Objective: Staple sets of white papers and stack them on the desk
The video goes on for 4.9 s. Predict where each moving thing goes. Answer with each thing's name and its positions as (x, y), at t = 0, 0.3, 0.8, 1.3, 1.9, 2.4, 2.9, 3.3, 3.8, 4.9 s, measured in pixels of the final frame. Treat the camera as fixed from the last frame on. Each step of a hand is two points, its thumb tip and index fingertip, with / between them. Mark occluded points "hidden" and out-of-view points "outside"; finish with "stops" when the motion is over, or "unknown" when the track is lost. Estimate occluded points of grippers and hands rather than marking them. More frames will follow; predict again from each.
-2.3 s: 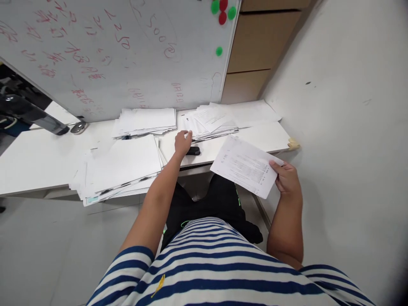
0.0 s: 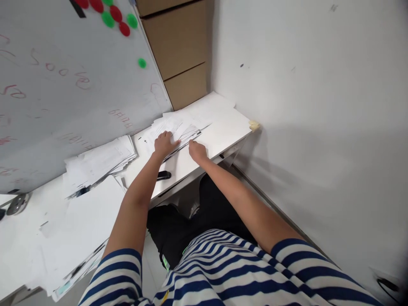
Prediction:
set of white papers with dense text: (175, 128) (170, 131) (174, 125) (174, 123) (154, 123) (175, 169) (167, 173) (160, 176) (161, 176) (195, 178)
left hand: (180, 140)/(173, 133) (175, 140)/(170, 134) (175, 138)/(170, 129) (174, 138)/(171, 136) (138, 143)/(140, 142) (153, 189)/(155, 182) (144, 200)/(132, 187) (145, 192)/(144, 188) (151, 193)/(151, 188) (162, 180)/(155, 174)
right hand: (193, 146)/(191, 144) (194, 146)/(191, 145) (194, 147)/(191, 144) (194, 147)/(191, 145) (189, 145)/(189, 145) (187, 161)/(182, 128) (182, 168)/(180, 164) (176, 175)/(175, 169) (178, 176)/(179, 174) (211, 183)/(211, 181)

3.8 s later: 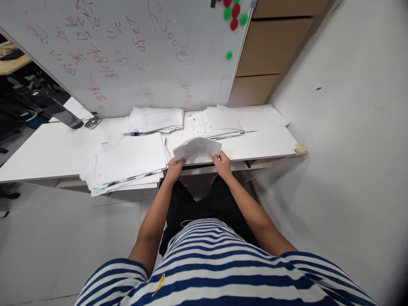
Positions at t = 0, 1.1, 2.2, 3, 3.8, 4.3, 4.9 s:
set of white papers with dense text: (198, 149) (224, 165) (217, 170) (219, 168) (234, 159) (186, 134) (162, 119)
left hand: (186, 157)/(185, 155) (195, 153)/(192, 147) (206, 139)/(202, 135) (187, 141)/(189, 145) (203, 157)/(202, 148) unknown
right hand: (213, 155)/(212, 155) (238, 174)/(236, 174) (228, 181)/(225, 180) (237, 176)/(234, 177) (250, 171)/(248, 169) (201, 138)/(200, 141) (181, 124)/(185, 115)

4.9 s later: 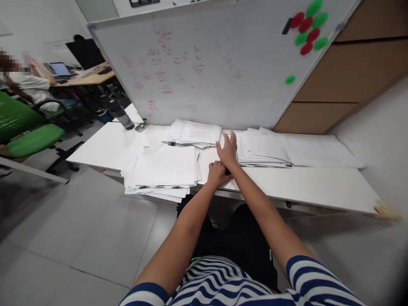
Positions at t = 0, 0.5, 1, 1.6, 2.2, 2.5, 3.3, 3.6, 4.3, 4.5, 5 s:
set of blank white papers: (258, 143) (258, 143) (266, 141) (262, 140) (264, 140) (263, 140) (259, 138) (253, 155) (252, 179) (252, 177) (243, 173)
left hand: (234, 175)/(228, 166) (235, 174)/(228, 166) (235, 174)/(228, 165) (236, 174)/(228, 166) (236, 175)/(228, 166) (236, 174)/(229, 166) (235, 172)/(229, 165) (229, 168)/(222, 157) (244, 179)/(237, 168) (245, 180)/(239, 169) (239, 180)/(235, 175)
right hand: (219, 142)/(225, 133) (254, 154)/(265, 148) (263, 155)/(268, 149) (253, 145)/(259, 142) (253, 144)/(259, 143) (255, 144)/(261, 143) (264, 145)/(262, 146) (276, 160)/(276, 157) (290, 182)/(282, 167) (275, 180)/(271, 172) (258, 183)/(257, 178)

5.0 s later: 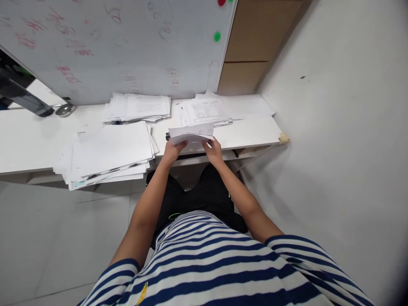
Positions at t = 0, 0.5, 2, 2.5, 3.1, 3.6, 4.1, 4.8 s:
black stapler: (168, 136) (168, 136) (168, 136) (168, 136) (181, 137) stops
set of blank white papers: (191, 136) (196, 134) (191, 139) (208, 153) (210, 151) (209, 150) (220, 144) (210, 151)
left hand: (189, 142)/(186, 140) (187, 139)/(181, 134) (182, 147)/(180, 150) (183, 142)/(184, 140) (186, 142)/(184, 134) stops
right hand: (204, 141)/(204, 138) (207, 145)/(206, 145) (206, 143)/(205, 147) (219, 161)/(218, 164) (219, 159)/(218, 162) (221, 156)/(221, 159) (227, 156)/(228, 158) (220, 159)/(221, 161)

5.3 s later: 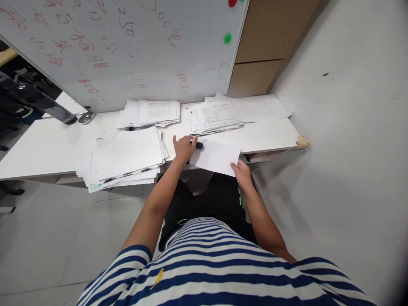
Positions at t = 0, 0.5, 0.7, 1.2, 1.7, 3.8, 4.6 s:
set of blank white papers: (215, 157) (215, 157) (215, 158) (216, 157) (241, 144) (160, 112) (160, 112)
left hand: (196, 137)/(195, 138) (199, 130)/(194, 129) (200, 132)/(195, 130) (200, 133)/(196, 132) (186, 127)/(189, 130) (193, 142)/(192, 138) (192, 140)/(191, 142)
right hand: (230, 163)/(230, 162) (232, 163)/(230, 160) (232, 164)/(230, 162) (228, 167)/(227, 166) (257, 156)/(258, 153) (167, 118)/(170, 108) (174, 110)/(174, 102)

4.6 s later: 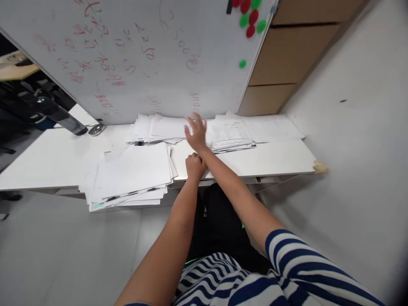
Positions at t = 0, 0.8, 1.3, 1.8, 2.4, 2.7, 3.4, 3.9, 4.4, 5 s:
black stapler: hidden (210, 161) (210, 161) (211, 160) (213, 159) (212, 160) (223, 178) stops
set of blank white papers: hidden (229, 129) (236, 123) (235, 118) (238, 123) (233, 117) (242, 157) (238, 165) (223, 158) (205, 151)
left hand: (204, 156)/(203, 157) (204, 154)/(203, 159) (204, 154)/(203, 158) (203, 154)/(202, 159) (203, 154)/(203, 159) (203, 154)/(203, 159) (214, 159)/(216, 151) (220, 164)/(216, 166) (206, 160)/(205, 163) (198, 158)/(195, 154)
right hand: (188, 126)/(187, 117) (232, 136)/(233, 129) (233, 131)/(234, 125) (228, 125)/(233, 120) (231, 124)/(234, 123) (236, 120)/(234, 123) (276, 149)/(260, 159) (283, 170)/(256, 158) (239, 178)/(235, 175) (220, 162)/(217, 162)

